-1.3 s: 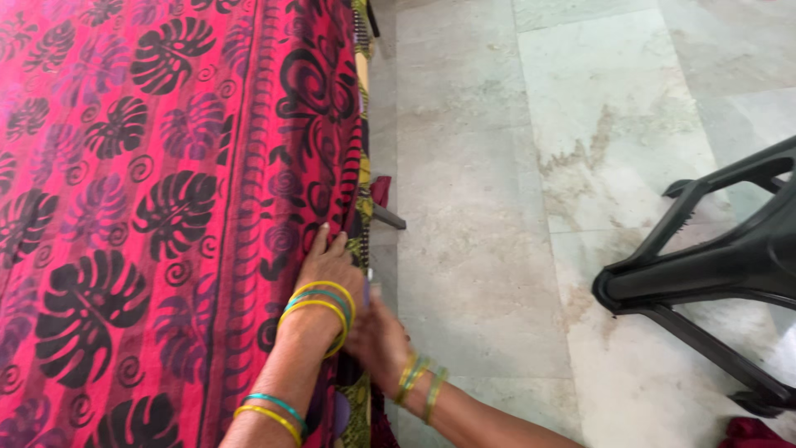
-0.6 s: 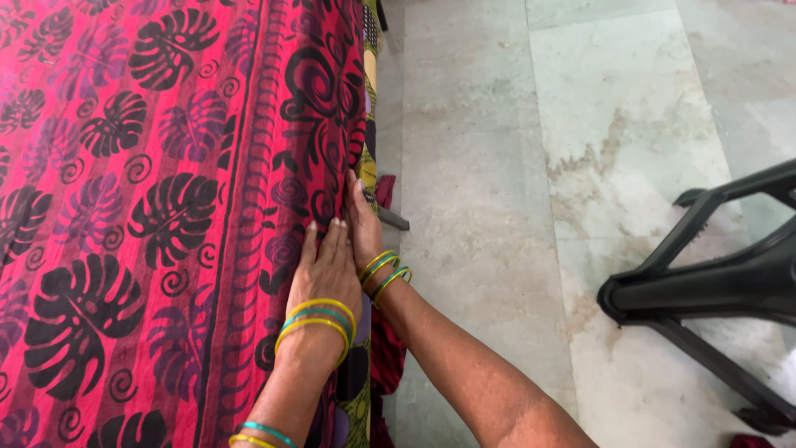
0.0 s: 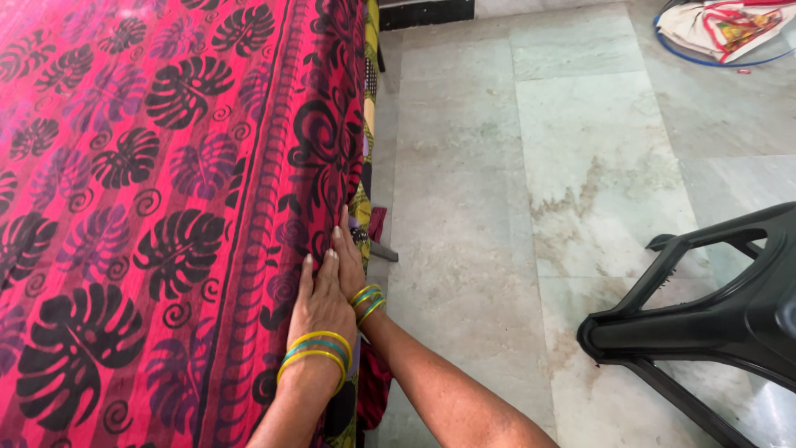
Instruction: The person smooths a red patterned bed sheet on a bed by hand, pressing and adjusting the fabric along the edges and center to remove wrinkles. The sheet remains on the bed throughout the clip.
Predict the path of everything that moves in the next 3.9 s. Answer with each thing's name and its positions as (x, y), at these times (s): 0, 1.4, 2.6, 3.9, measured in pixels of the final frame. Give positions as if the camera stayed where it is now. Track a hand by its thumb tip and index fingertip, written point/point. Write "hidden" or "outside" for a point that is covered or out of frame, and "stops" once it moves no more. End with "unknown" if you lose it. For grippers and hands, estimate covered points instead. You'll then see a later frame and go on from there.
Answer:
red leaf-patterned bed sheet: (174, 230) (164, 241) (157, 198) (167, 165)
left hand: (344, 307)/(332, 273) (347, 274)/(346, 237) (360, 270)/(353, 236) (359, 203)/(354, 180)
right hand: (341, 235)/(345, 209) (358, 246)/(345, 225) (365, 194)/(348, 180) (377, 185)/(375, 162)

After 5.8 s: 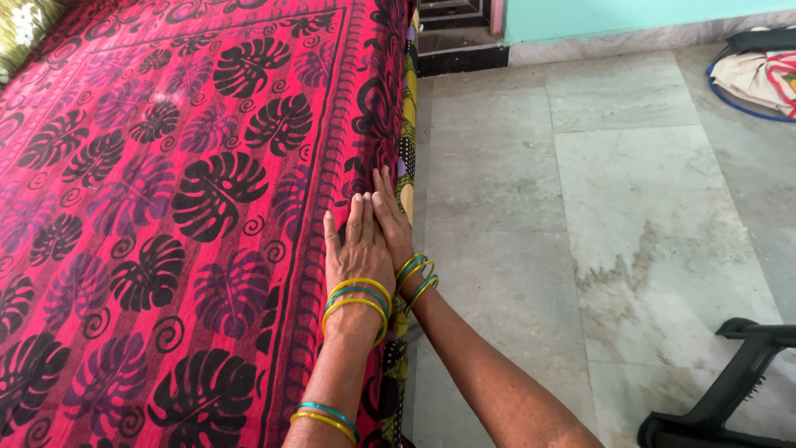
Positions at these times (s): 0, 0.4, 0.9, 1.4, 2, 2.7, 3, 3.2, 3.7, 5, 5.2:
red leaf-patterned bed sheet: (193, 230) (176, 230) (206, 249) (158, 358) (148, 420) (162, 416) (156, 417) (157, 409) (166, 382) (119, 346) (121, 342)
left hand: (378, 250)/(371, 204) (380, 253)/(371, 206) (380, 245)/(369, 197) (397, 236)/(378, 191) (399, 217)/(381, 180) (391, 215)/(380, 178) (396, 207)/(378, 170) (394, 199)/(378, 171) (393, 213)/(379, 185) (389, 273)/(389, 252) (302, 275)/(295, 241)
right hand: (382, 199)/(381, 170) (376, 190)/(373, 163) (378, 186)/(374, 161) (372, 213)/(385, 188) (367, 214)/(375, 190) (378, 199)/(381, 173) (377, 196)/(379, 170) (379, 195)/(381, 168) (379, 192)/(381, 163) (310, 194)/(288, 186) (323, 193)/(306, 191)

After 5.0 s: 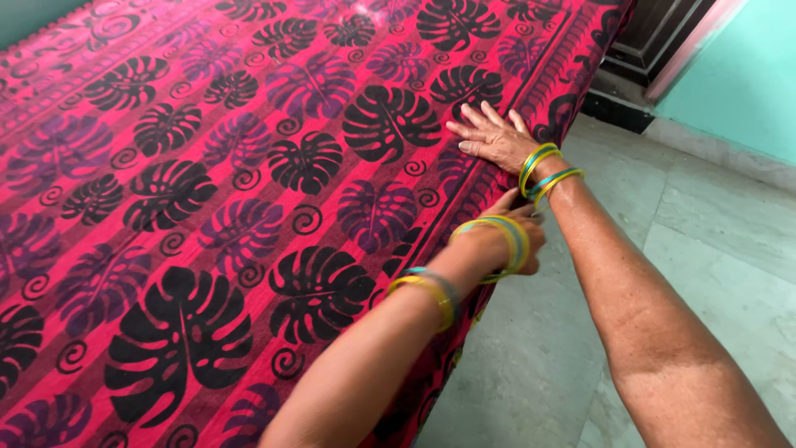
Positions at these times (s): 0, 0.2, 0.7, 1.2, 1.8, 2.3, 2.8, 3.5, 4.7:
red leaf-patterned bed sheet: (255, 199) (259, 196) (239, 214) (240, 204) (253, 179) (250, 172) (243, 184) (210, 198) (170, 250)
left hand: (529, 265)/(531, 246) (465, 224)/(468, 190) (412, 219)/(392, 172) (358, 194)/(327, 159) (346, 192)/(319, 157) (345, 191)/(318, 157) (342, 191)/(316, 157) (259, 186)/(236, 160) outside
right hand: (470, 155)/(452, 138) (477, 161)/(458, 150) (445, 150)/(429, 133) (336, 170)/(312, 145) (360, 141)/(348, 122) (369, 124)/(371, 95) (349, 152)/(354, 119) (273, 192)/(257, 163) (284, 203)/(272, 192)

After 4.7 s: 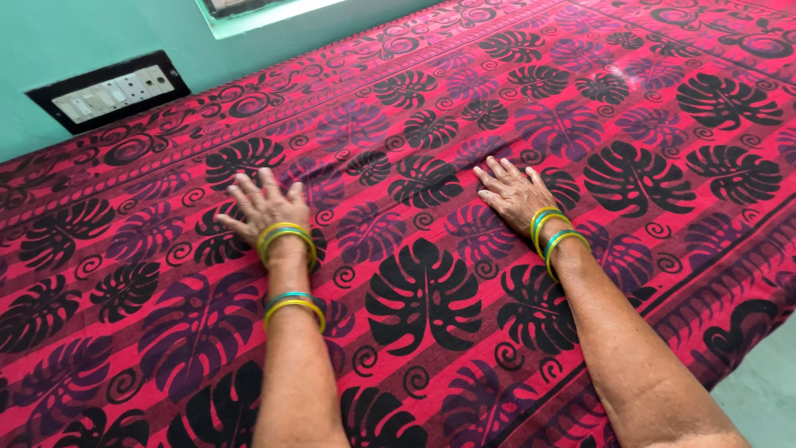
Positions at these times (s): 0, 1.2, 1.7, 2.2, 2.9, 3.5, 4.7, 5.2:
red leaf-patterned bed sheet: (398, 212) (465, 176) (486, 164) (500, 161) (551, 149) (575, 149) (622, 137) (587, 127)
left hand: (296, 185)/(259, 170) (496, 164)/(485, 142) (512, 160)/(496, 136) (644, 218)/(648, 183) (680, 258)/(695, 221) (744, 246)/(757, 217) (758, 219)/(758, 186) (718, 167)/(703, 130)
right hand: (494, 206)/(482, 194) (501, 179)/(501, 153) (564, 173)/(577, 148) (668, 191)/(689, 165) (706, 222)/(738, 203) (746, 226)/(773, 202) (786, 177)/outside (693, 145)/(690, 121)

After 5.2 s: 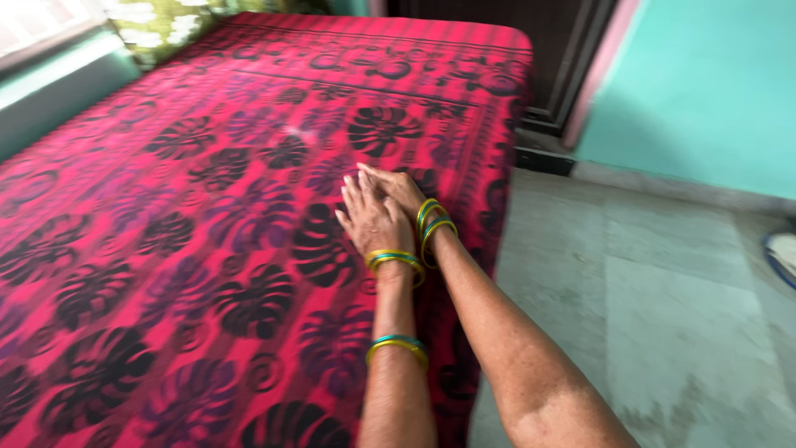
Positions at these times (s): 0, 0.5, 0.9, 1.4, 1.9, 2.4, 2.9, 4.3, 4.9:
red leaf-patterned bed sheet: (261, 218) (204, 312) (150, 359) outside outside outside outside outside outside
left hand: (388, 202)/(359, 176) (386, 215)/(360, 201) (268, 305)/(231, 278) (117, 447)/(61, 426) outside outside outside outside outside
right hand: (363, 189)/(352, 167) (378, 211)/(363, 182) (359, 207)/(353, 181) (325, 234)/(308, 216) outside outside outside outside outside

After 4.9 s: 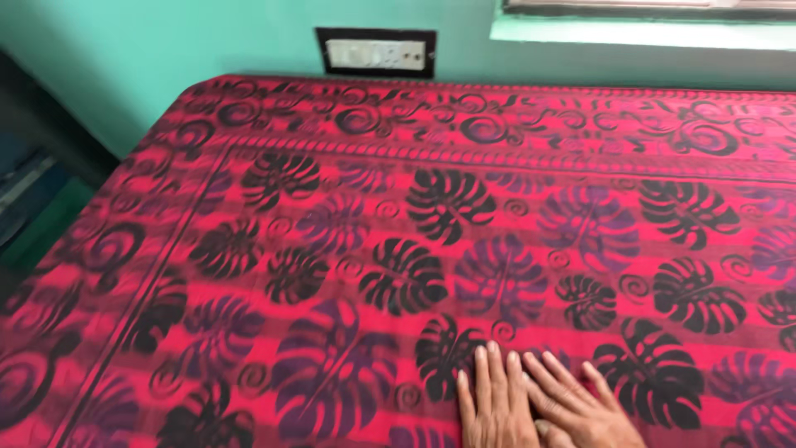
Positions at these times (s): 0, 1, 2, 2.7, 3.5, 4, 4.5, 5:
red leaf-patterned bed sheet: (448, 268) (615, 284) (692, 269) (744, 300) outside outside outside outside
left hand: (527, 391)/(506, 352) (642, 350)/(635, 302) (639, 333)/(629, 283) (702, 345)/(690, 290) outside outside outside outside
right hand: (541, 418)/(530, 374) (642, 378)/(643, 323) (709, 273)/(728, 240) outside outside outside outside outside

